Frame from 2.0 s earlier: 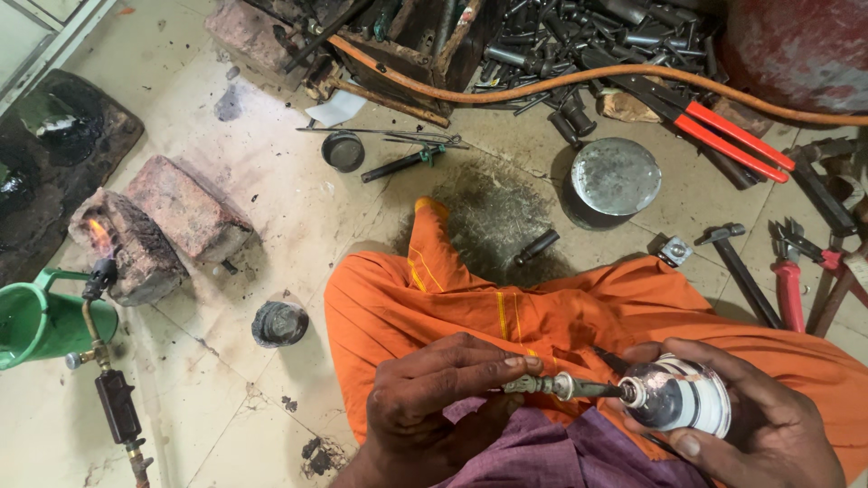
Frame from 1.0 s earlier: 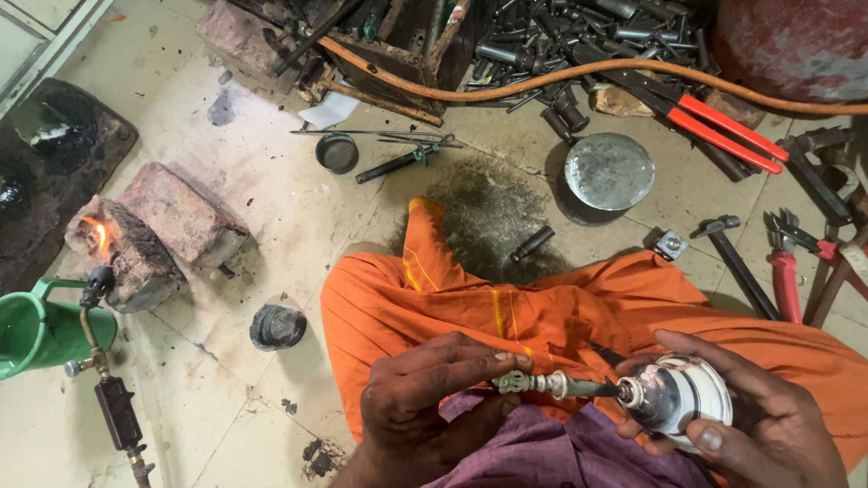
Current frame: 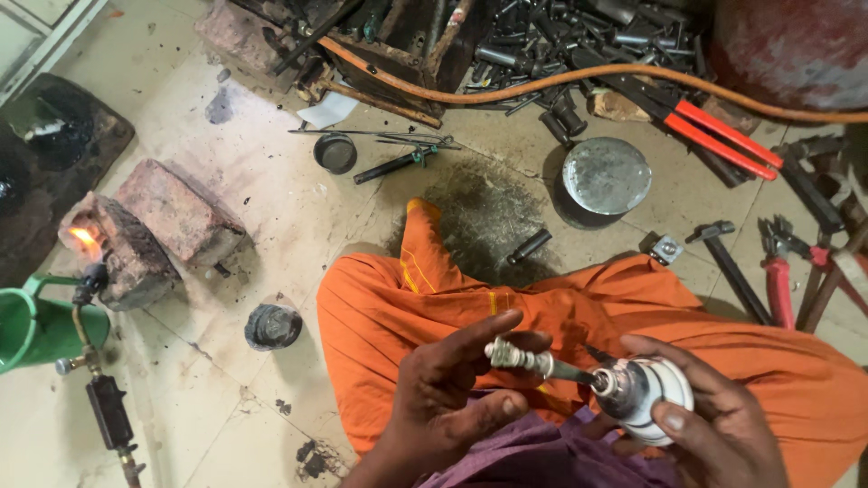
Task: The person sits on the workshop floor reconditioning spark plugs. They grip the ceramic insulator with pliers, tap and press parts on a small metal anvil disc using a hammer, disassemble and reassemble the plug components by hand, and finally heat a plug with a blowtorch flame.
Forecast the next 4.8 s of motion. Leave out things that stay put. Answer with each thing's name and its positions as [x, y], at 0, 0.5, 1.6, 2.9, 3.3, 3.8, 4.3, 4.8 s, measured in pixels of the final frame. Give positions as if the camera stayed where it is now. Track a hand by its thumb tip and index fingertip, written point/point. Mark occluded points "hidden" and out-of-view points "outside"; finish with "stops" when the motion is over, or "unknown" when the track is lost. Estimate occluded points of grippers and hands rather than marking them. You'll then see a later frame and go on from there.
silver hand bell with ornate handle: [620, 388] [600, 366] [587, 393] [595, 361] [603, 359] [585, 364] [576, 375] [571, 395]
left hand: [520, 402]/[514, 315] [580, 349]/[590, 342] [599, 357]/[623, 324] [609, 361]/[568, 262] [592, 390]/[602, 329] [601, 382]/[595, 343] [588, 398]/[586, 365] [568, 408]/[583, 368]
right hand: [658, 403]/[632, 344] [647, 368]/[590, 356] [637, 342]/[645, 316] [674, 319]/[630, 314] [714, 323]/[663, 314] [652, 385]/[615, 339] [661, 385]/[637, 332] [606, 437]/[603, 390]

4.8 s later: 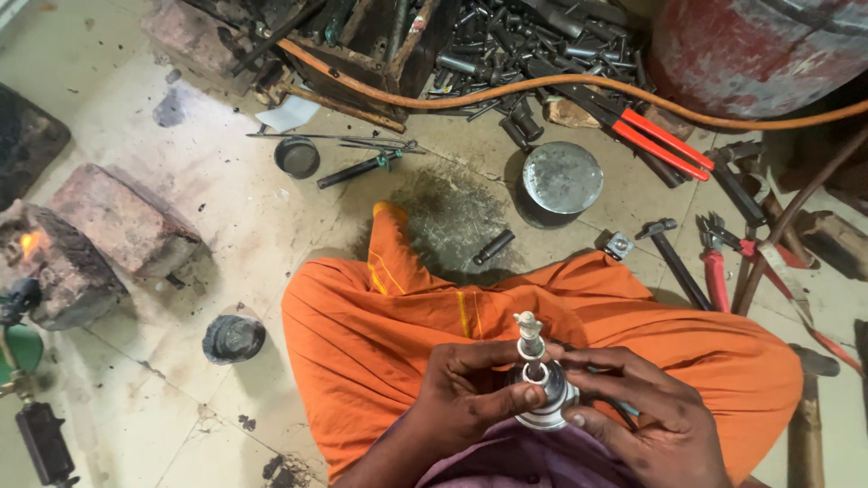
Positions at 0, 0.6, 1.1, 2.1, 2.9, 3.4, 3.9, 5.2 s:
silver hand bell with ornate handle: [540, 384] [533, 378] [530, 375] [526, 367] [539, 384] [538, 393] [547, 402] [540, 422]
left hand: [538, 395]/[551, 357] [514, 377]/[551, 362] [506, 369]/[544, 352] [516, 386]/[528, 338] [525, 392]/[543, 359] [526, 395]/[546, 372] [498, 359]/[498, 310] [493, 359]/[508, 348]
right hand: [573, 422]/[569, 377] [581, 426]/[573, 392] [579, 426]/[571, 391] [576, 395]/[558, 363] [550, 357]/[536, 318] [533, 356]/[520, 340] [535, 370]/[520, 352] [526, 391]/[514, 390]

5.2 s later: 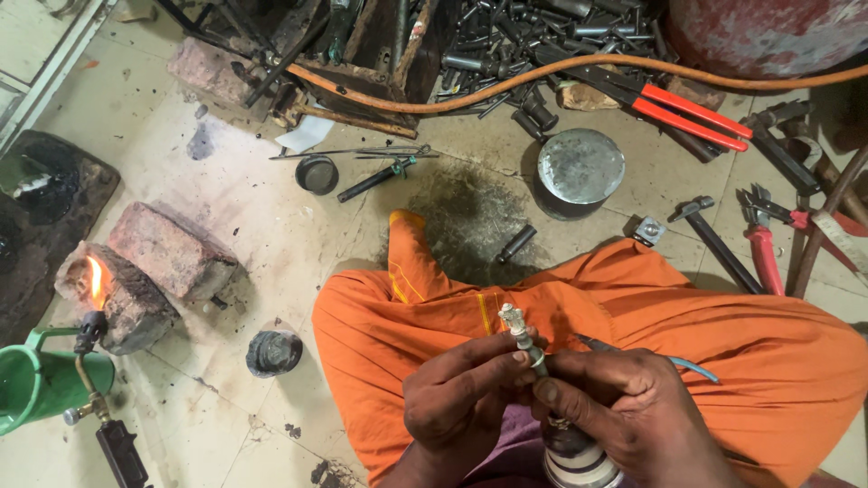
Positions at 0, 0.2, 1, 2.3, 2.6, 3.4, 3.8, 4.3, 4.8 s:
silver hand bell with ornate handle: [562, 427] [562, 429] [563, 429] [597, 427] [594, 428] [599, 439] [601, 449] stops
left hand: [508, 366]/[520, 355] [510, 367]/[523, 359] [506, 367]/[518, 358] [509, 420]/[515, 402] [520, 458]/[522, 413] [531, 460]/[530, 437] [534, 468]/[532, 448] stops
right hand: [549, 395]/[537, 394] [551, 399]/[542, 403] [545, 399]/[538, 400] [620, 465]/[603, 410] [626, 460]/[599, 410] [636, 456]/[607, 417] [635, 467]/[607, 431] stops

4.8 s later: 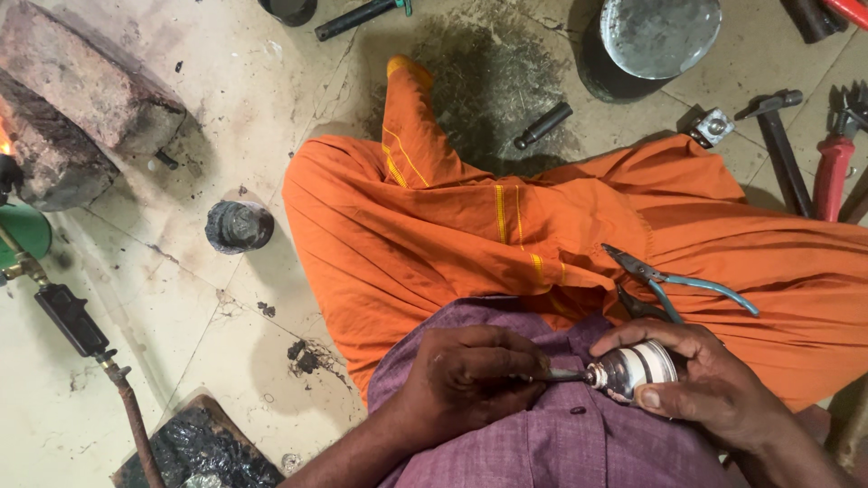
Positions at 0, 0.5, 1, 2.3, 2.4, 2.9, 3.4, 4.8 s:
silver hand bell with ornate handle: [610, 373] [610, 375] [609, 375] [612, 300] [594, 309] [593, 358] [589, 371] [608, 379]
left hand: [538, 394]/[543, 372] [536, 398]/[541, 377] [538, 394]/[541, 374] [606, 250]/[623, 235] [598, 260]/[620, 236] [604, 314]/[634, 299] [601, 315]/[632, 316] [623, 373]/[647, 350]
right hand: [642, 396]/[609, 352] [642, 403]/[607, 355] [647, 400]/[612, 356] [593, 377]/[641, 299] [622, 391]/[651, 299] [657, 298]/[656, 261] [645, 303]/[643, 275] [645, 362]/[665, 341]

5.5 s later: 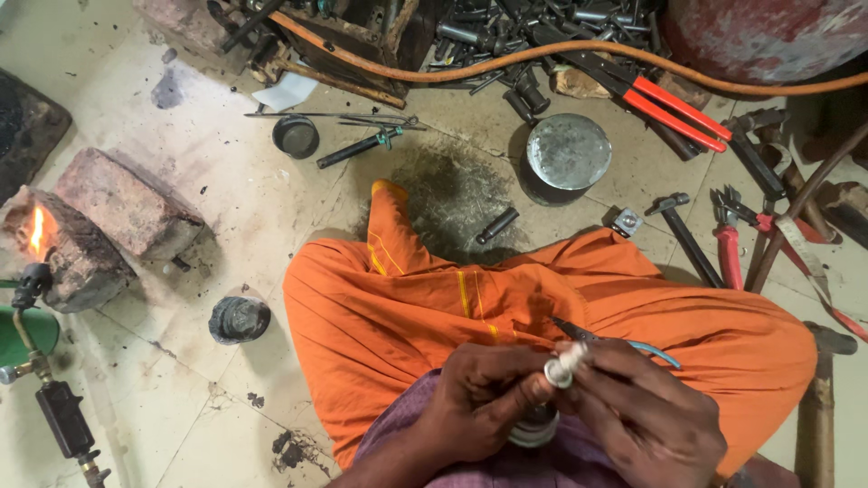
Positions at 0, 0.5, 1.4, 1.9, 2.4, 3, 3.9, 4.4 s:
silver hand bell with ornate handle: [542, 404] [535, 400] [533, 402] [532, 400] [529, 381] [545, 363] [551, 369] [534, 336]
left hand: [549, 382]/[565, 372] [536, 345]/[559, 372] [533, 346]/[554, 380] [526, 340]/[556, 366] [509, 324]/[544, 331] [517, 326]/[550, 320] [540, 320]/[566, 370] [529, 310]/[559, 316]
right hand: [575, 382]/[580, 361] [566, 357]/[564, 331] [561, 356]/[556, 333] [567, 368]/[577, 317] [540, 433]/[536, 341] [526, 428]/[591, 325] [601, 304]/[600, 284] [621, 298]/[623, 269]

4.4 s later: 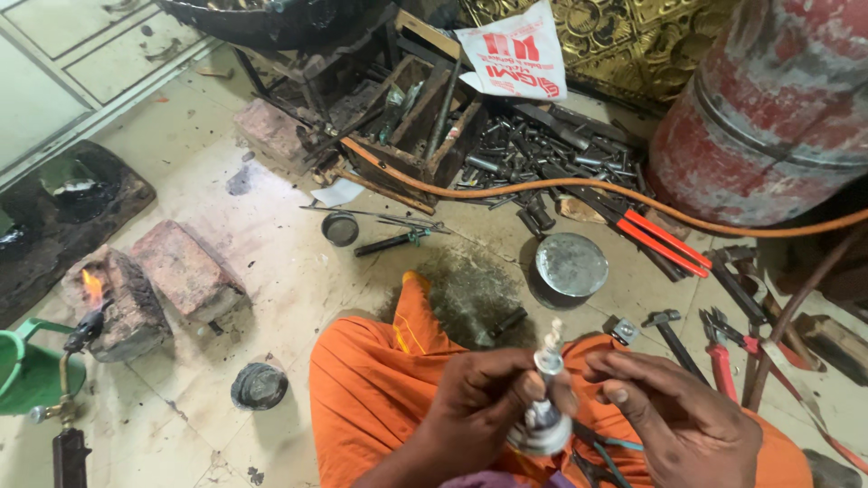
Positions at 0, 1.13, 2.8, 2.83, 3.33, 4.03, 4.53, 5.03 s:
silver hand bell with ornate handle: [542, 404] [432, 378] [180, 294] [180, 289] stops
small dark cup of gray paste: [258, 386] [258, 386] [258, 386] [258, 386] [258, 386] [271, 382] [328, 265] hidden
left hand: [540, 380]/[563, 389] [428, 354]/[428, 342] [166, 281]/[155, 276] [165, 276]/[152, 271] [172, 264]/[154, 258] [296, 397]/[261, 345] [336, 292]/[327, 248] [490, 270]/[495, 264]
right hand: [615, 385]/[616, 360] outside/[597, 453] unknown

